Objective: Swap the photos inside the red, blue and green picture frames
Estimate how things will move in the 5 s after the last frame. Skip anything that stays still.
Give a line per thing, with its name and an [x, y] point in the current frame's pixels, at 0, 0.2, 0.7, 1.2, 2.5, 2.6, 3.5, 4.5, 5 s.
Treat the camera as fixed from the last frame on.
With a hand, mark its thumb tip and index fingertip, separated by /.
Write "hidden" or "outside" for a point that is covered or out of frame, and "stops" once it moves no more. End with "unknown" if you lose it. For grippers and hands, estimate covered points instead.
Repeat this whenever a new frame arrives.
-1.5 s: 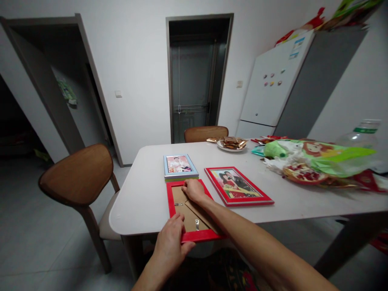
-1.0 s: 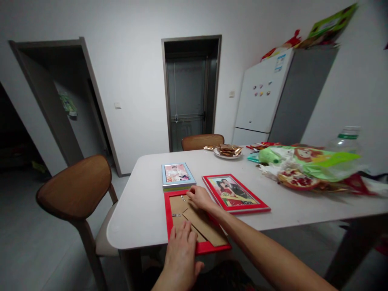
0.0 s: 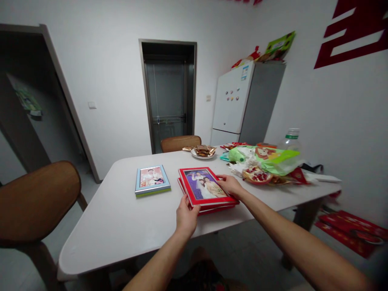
light blue picture frame: [152, 178] [152, 178] [152, 178] [143, 189] [157, 229] [157, 229] [155, 227] [154, 229] [151, 227]
brown backing board of the blue frame: hidden hidden hidden hidden [147, 230] [147, 230] [145, 226] [142, 230] [139, 228]
pink photo of person in white: [152, 177] [152, 177] [152, 177] [144, 188] hidden hidden hidden hidden hidden
left hand: [198, 204]/[191, 192] [198, 208]/[194, 198] [157, 200]/[153, 194] [140, 197]/[140, 192] [155, 273]/[151, 259] [155, 274]/[152, 259] [153, 268]/[153, 258] [154, 272]/[153, 245] [153, 266]/[152, 250]
right hand: [217, 181]/[215, 176] [216, 183]/[215, 180] [160, 189]/[158, 181] [145, 207]/[143, 201] [174, 220]/[171, 217] [172, 217]/[170, 216] [141, 226]/[141, 229] [151, 206]/[152, 208] [154, 226]/[156, 217]

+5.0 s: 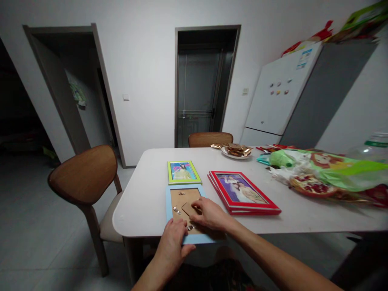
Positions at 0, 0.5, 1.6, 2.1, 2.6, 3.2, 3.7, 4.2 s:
light blue picture frame: [189, 213] [194, 225] [195, 206] [196, 212] stops
brown backing board of the blue frame: [189, 210] [186, 201] [141, 208] stops
pink photo of person in white: hidden hidden [193, 200] [164, 207] [167, 210] [168, 191] [200, 211] [195, 208]
left hand: [192, 247]/[191, 233] [173, 206]/[165, 194] [204, 220]/[200, 195] [151, 212]/[146, 203] [154, 224]/[151, 215] [161, 200]/[162, 189] [180, 220]/[176, 205] [191, 240]/[190, 222]
right hand: [191, 212]/[190, 205] [187, 206]/[184, 197] [205, 197]/[205, 181] [212, 206]/[211, 199] [198, 207]/[196, 196] [183, 194]/[184, 186] [210, 200]/[206, 188] [204, 199]/[202, 191]

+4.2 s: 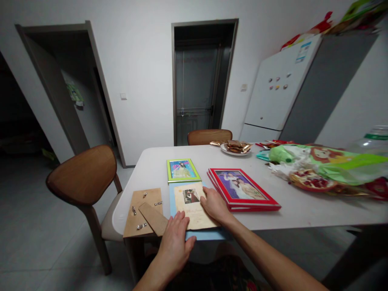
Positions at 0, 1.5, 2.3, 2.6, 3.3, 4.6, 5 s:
brown backing board of the blue frame: [145, 212] [195, 208] [195, 207] [195, 208] [194, 205] [192, 212] [192, 211]
left hand: [192, 238]/[190, 221] [189, 232]/[189, 216] [195, 239]/[191, 218] [195, 239]/[192, 221] [191, 241]/[188, 220] [189, 249]/[187, 226] [188, 248]/[185, 224]
right hand: [205, 197]/[202, 189] [210, 222]/[202, 213] [208, 202]/[208, 205] [204, 212]/[202, 209] [187, 211]/[182, 209] [183, 188]/[187, 185] [185, 189]/[186, 184]

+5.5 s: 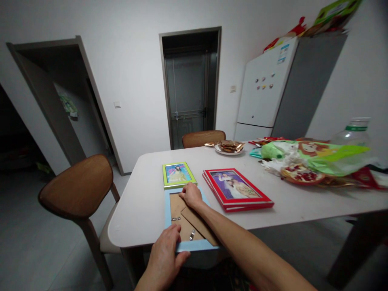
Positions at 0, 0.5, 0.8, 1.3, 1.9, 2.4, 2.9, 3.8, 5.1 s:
light blue picture frame: [189, 217] [191, 218] [191, 194] [231, 176] [230, 184] [234, 186] stops
green picture frame: [178, 175] [178, 175] [178, 175] [178, 175] [179, 173] [177, 204] [178, 204] [175, 205] [178, 210]
brown backing board of the blue frame: [189, 217] [190, 216] [191, 192] hidden hidden hidden hidden hidden hidden
pink photo of person in white: hidden hidden hidden [230, 175] [228, 183] [233, 185] stops
blue photo of woman in a dress: [178, 174] [178, 174] [178, 174] [178, 174] [179, 171] [178, 202] [178, 202] hidden hidden
left hand: [185, 252]/[183, 229] [194, 260]/[194, 236] [195, 222]/[192, 207] [217, 190]/[210, 181] [194, 187]/[190, 177] [195, 244]/[190, 218] [198, 236]/[199, 217] [162, 226]/[157, 213] [172, 241]/[173, 219]
right hand: [180, 194]/[183, 194] [184, 186]/[185, 187] [206, 194]/[201, 193] [245, 175]/[237, 167] [233, 178]/[226, 171] [203, 207]/[197, 195] [200, 209]/[195, 198] [183, 215]/[181, 212] [166, 209]/[166, 211]

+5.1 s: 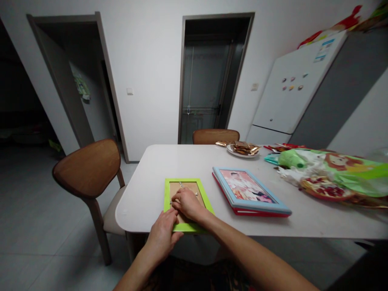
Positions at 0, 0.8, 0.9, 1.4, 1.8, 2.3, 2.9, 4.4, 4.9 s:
green picture frame: [187, 204] [190, 205] [188, 204] [188, 205] [189, 205] [196, 212] [192, 204] stops
brown backing board of the green frame: [186, 200] [188, 205] [187, 203] [187, 203] [188, 202] [179, 194] [144, 205] [139, 206] [139, 206]
blue photo of woman in a dress: hidden hidden hidden hidden hidden hidden [191, 202] [163, 205] [167, 182]
left hand: [178, 233]/[181, 212] [179, 236]/[181, 215] [180, 235]/[181, 215] [179, 234]/[180, 213] [180, 233]/[182, 215] [167, 199]/[163, 188] [129, 205]/[127, 196] [147, 216]/[145, 206] [161, 202]/[165, 186]
right hand: [174, 201]/[173, 203] [183, 184]/[184, 187] [183, 185]/[182, 186] [182, 185]/[181, 184] [191, 208]/[190, 204] [183, 198]/[180, 189] [209, 199]/[209, 189] [191, 202]/[189, 191] [174, 180]/[177, 168]

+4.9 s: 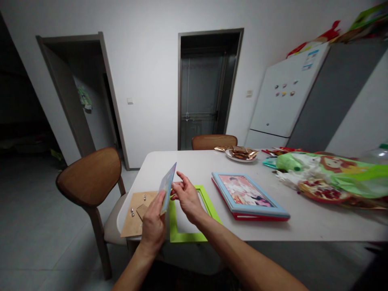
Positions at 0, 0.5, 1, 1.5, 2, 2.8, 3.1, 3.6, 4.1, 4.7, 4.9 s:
brown backing board of the green frame: [140, 213] [140, 213] [140, 213] [140, 213] [140, 213] [148, 206] [177, 209] [192, 209] stops
blue photo of woman in a dress: [168, 188] [196, 204] [194, 208] [193, 208] [190, 210] [193, 209] [193, 209] hidden hidden hidden hidden
left hand: [163, 209]/[166, 193] [178, 208]/[172, 197] [186, 229]/[184, 213] [188, 232]/[187, 217] [190, 231]/[190, 219] [140, 230]/[140, 213] [175, 232]/[174, 211] [188, 228]/[188, 223] [194, 242]/[190, 227] [201, 244]/[197, 225] [204, 247]/[200, 221]
right hand: [174, 187]/[177, 175] [205, 199]/[200, 188] [204, 198]/[198, 196] [202, 198]/[198, 195] [199, 202]/[203, 199] [156, 226]/[153, 211] [193, 224]/[187, 210] [204, 223]/[199, 215] [203, 205]/[204, 209] [210, 216]/[204, 207] [210, 215]/[204, 205]

